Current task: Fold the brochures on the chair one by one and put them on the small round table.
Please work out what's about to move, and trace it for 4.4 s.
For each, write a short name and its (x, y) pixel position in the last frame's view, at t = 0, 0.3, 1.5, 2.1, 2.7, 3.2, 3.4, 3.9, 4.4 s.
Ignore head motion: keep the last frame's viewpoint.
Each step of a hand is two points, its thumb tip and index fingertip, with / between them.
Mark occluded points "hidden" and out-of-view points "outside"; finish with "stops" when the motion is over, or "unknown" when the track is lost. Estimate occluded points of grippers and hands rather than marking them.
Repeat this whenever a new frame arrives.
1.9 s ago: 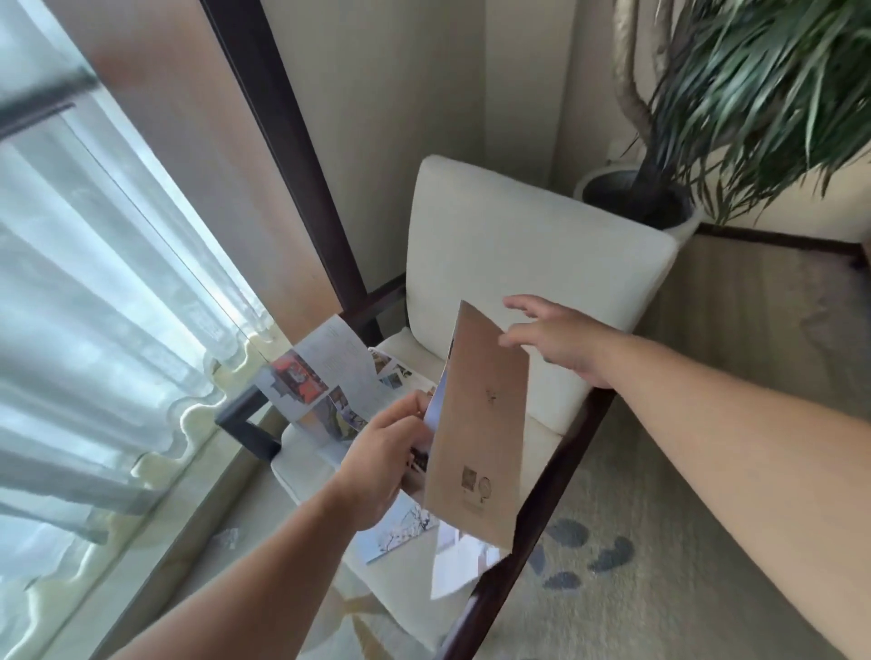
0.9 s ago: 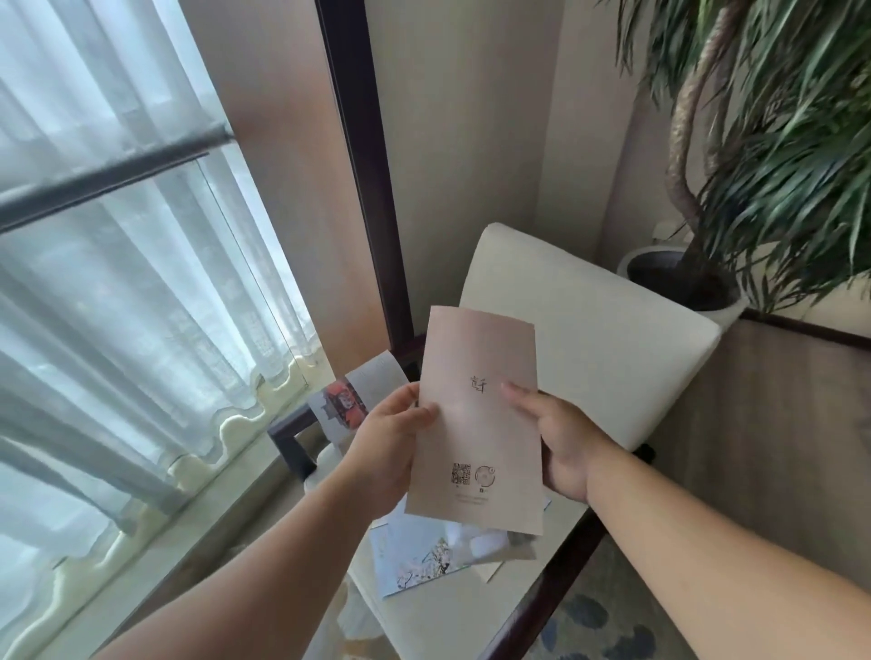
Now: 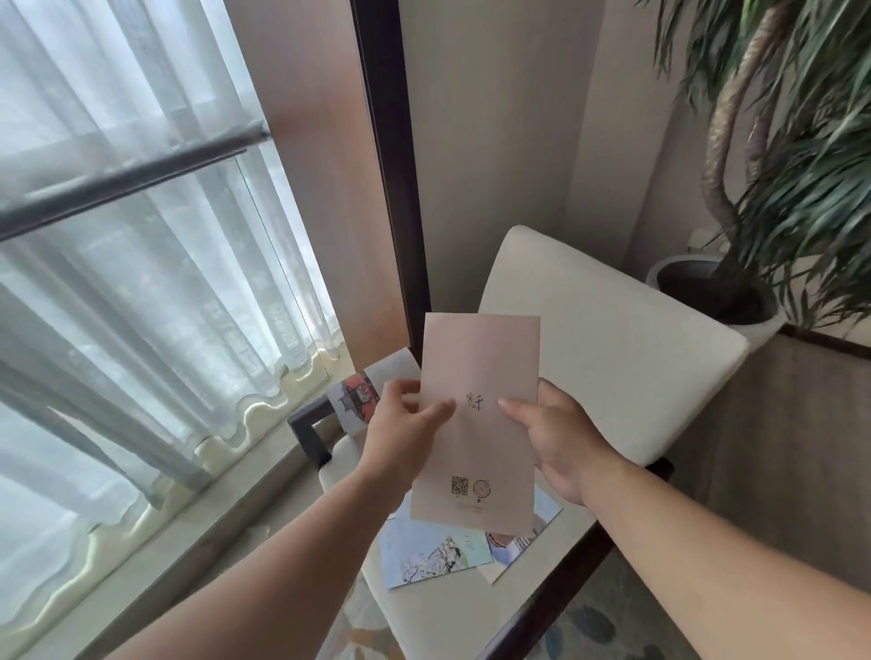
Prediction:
pink brochure with QR code: (478, 422) (449, 436) outside outside outside stops
left hand: (452, 397)/(434, 385) (417, 427)/(425, 413) outside outside outside outside outside outside (205, 639)/(204, 598)
right hand: (500, 402)/(489, 387) (472, 409)/(463, 393) outside outside outside outside outside outside (260, 605)/(286, 569)

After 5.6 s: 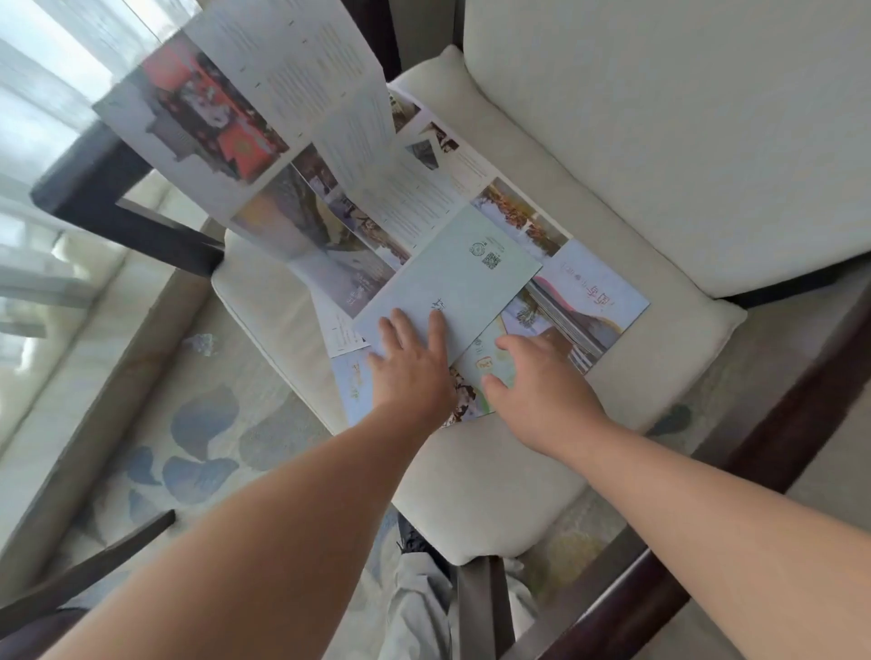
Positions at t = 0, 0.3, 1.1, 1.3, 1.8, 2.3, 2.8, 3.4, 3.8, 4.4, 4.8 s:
pale green brochure with horse statue cover: (351, 218) (356, 207) outside hidden hidden hidden hidden hidden hidden hidden hidden
left hand: (450, 379)/(428, 309) (411, 357)/(425, 319) unknown
right hand: (487, 368)/(497, 332) (487, 357)/(498, 318) (341, 423)/(257, 376) outside unknown

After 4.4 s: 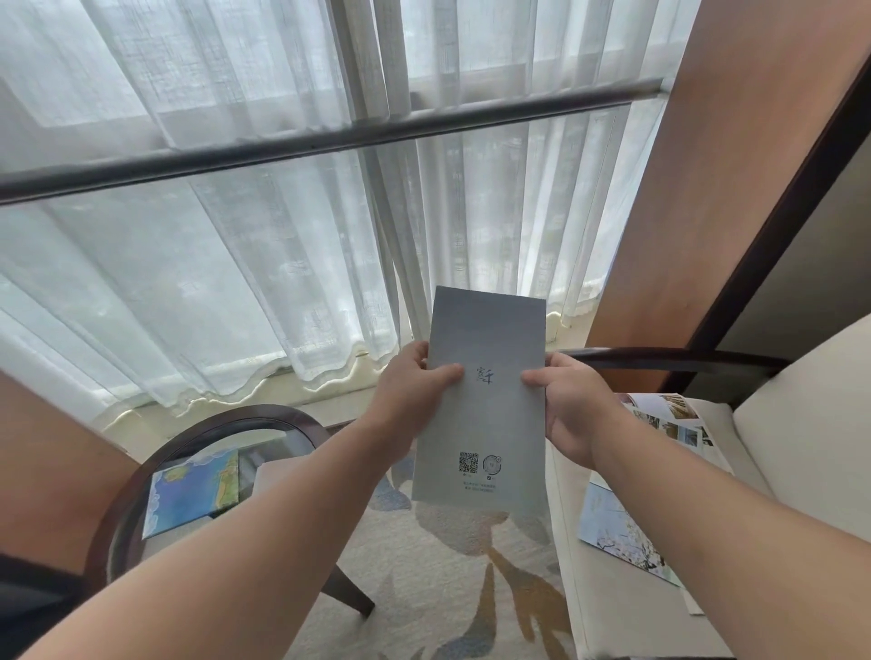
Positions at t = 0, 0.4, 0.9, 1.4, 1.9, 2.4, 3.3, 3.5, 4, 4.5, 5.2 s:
pale green brochure with horse statue cover: (485, 397) (484, 398) (447, 383) (326, 394) (242, 440) (269, 505) (279, 506) stops
left hand: (457, 367)/(458, 355) (454, 368)/(459, 360) (426, 368)/(416, 353) (340, 355)/(318, 344) (233, 431)/(246, 421) (256, 485)/(253, 490) (268, 500)/(258, 480) (275, 494)/(264, 464) (306, 494)/(297, 466) (308, 548)/(294, 509) (416, 473)/(420, 446)
right hand: (521, 382)/(508, 362) (507, 371)/(501, 351) (474, 365)/(459, 347) (345, 355)/(330, 357) (279, 418)/(295, 409) (300, 490)/(307, 484) (307, 504)/(324, 463) (305, 502)/(311, 449) (308, 501)/(309, 454) (315, 501)/(309, 454) (475, 473)/(491, 458)

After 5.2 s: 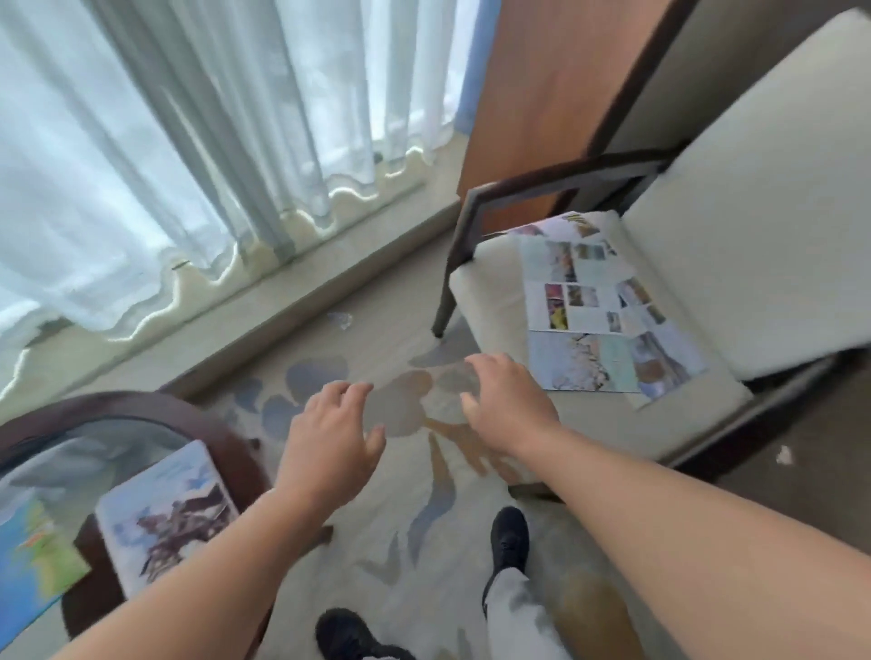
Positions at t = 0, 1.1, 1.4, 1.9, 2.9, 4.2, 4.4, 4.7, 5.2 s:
brochure with blossom cover: (574, 313) (588, 307) (602, 312) (612, 308) (645, 262) (202, 519) (180, 557) (179, 542) (184, 538)
left hand: (383, 420)/(368, 379) (549, 356)/(535, 352) (569, 353)/(559, 359) (592, 346)/(595, 343) (614, 154)/(531, 120) (141, 514)/(122, 500) (130, 558)/(114, 544) (150, 545)/(121, 537) (164, 533)/(96, 518)
right hand: (464, 388)/(469, 359) (638, 381)/(633, 371) (632, 386)/(632, 372) (629, 382)/(630, 371) (699, 187)/(683, 199) (232, 455)/(239, 456) (210, 501)/(205, 481) (209, 504)/(205, 486) (214, 505)/(208, 466)

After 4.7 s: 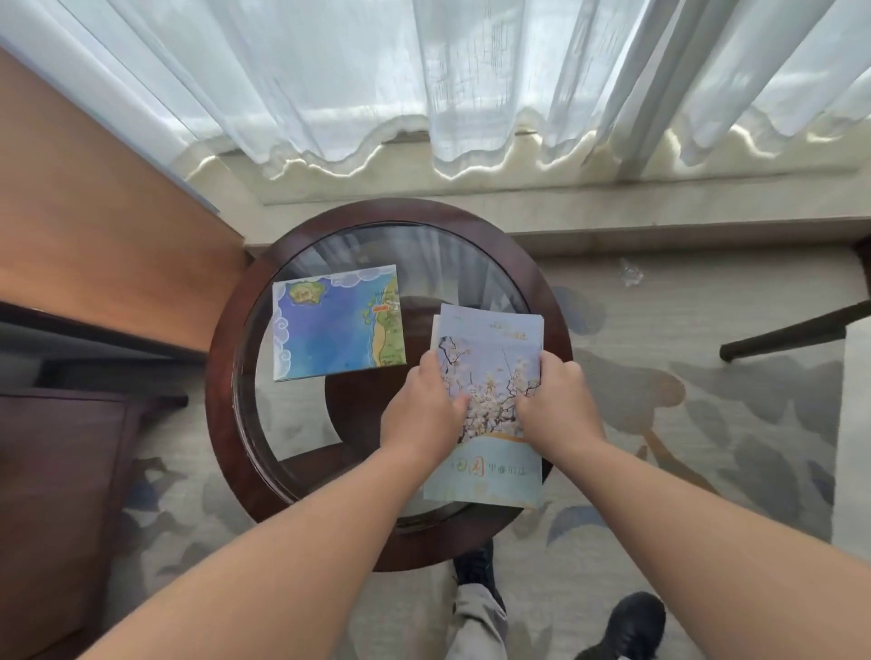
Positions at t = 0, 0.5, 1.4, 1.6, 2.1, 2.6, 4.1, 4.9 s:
brochure with blossom cover: (487, 406) (489, 402) (514, 389) stops
left hand: (464, 388)/(443, 362) (473, 385)/(432, 331) (530, 480)/(508, 416) (538, 496)/(512, 411) outside/(848, 423) outside outside unknown
right hand: (527, 392)/(526, 370) (525, 394)/(536, 353) (528, 419)/(527, 329) (526, 414)/(529, 330) outside outside outside unknown

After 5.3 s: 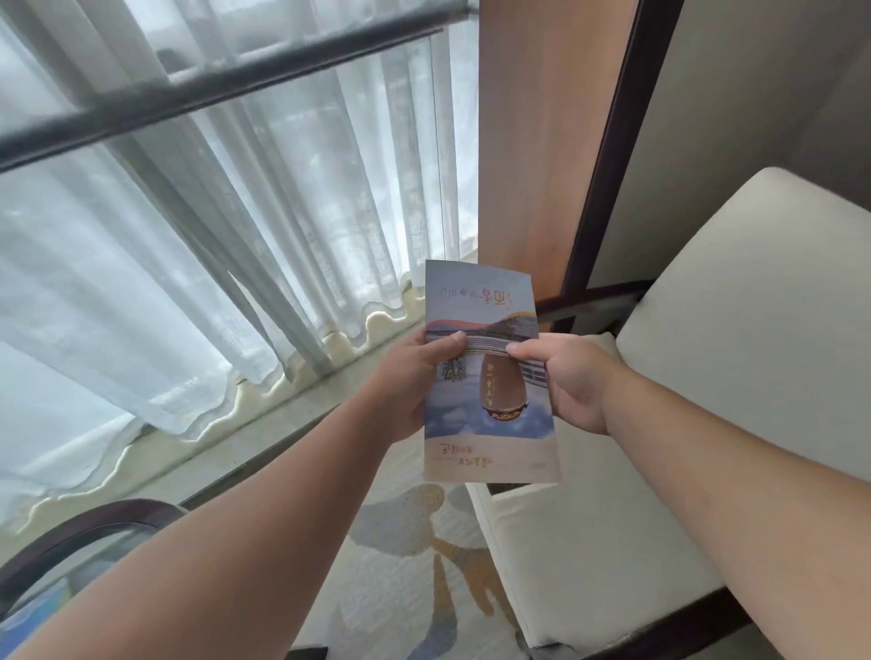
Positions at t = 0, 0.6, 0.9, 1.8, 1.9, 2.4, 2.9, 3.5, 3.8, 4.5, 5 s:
brochure with wine jar cover: (487, 372) (428, 374) (405, 375) (107, 607) (53, 622) (33, 620) outside (145, 650) (146, 648) (141, 646) (151, 644)
left hand: (470, 341)/(481, 333) (394, 355)/(400, 343) (375, 354)/(364, 344) (47, 586)/(63, 591) outside outside outside (120, 653)/(98, 652) (122, 651)/(98, 652) (130, 624)/(103, 598) (166, 626)/(153, 595)
right hand: (507, 351)/(488, 346) (442, 345)/(455, 325) (423, 353)/(404, 343) (73, 574)/(84, 560) (38, 537)/(33, 506) (73, 572)/(75, 578) (150, 626)/(152, 611) (163, 629)/(179, 602) (167, 628)/(177, 603) (164, 629)/(157, 559) (177, 624)/(160, 572)

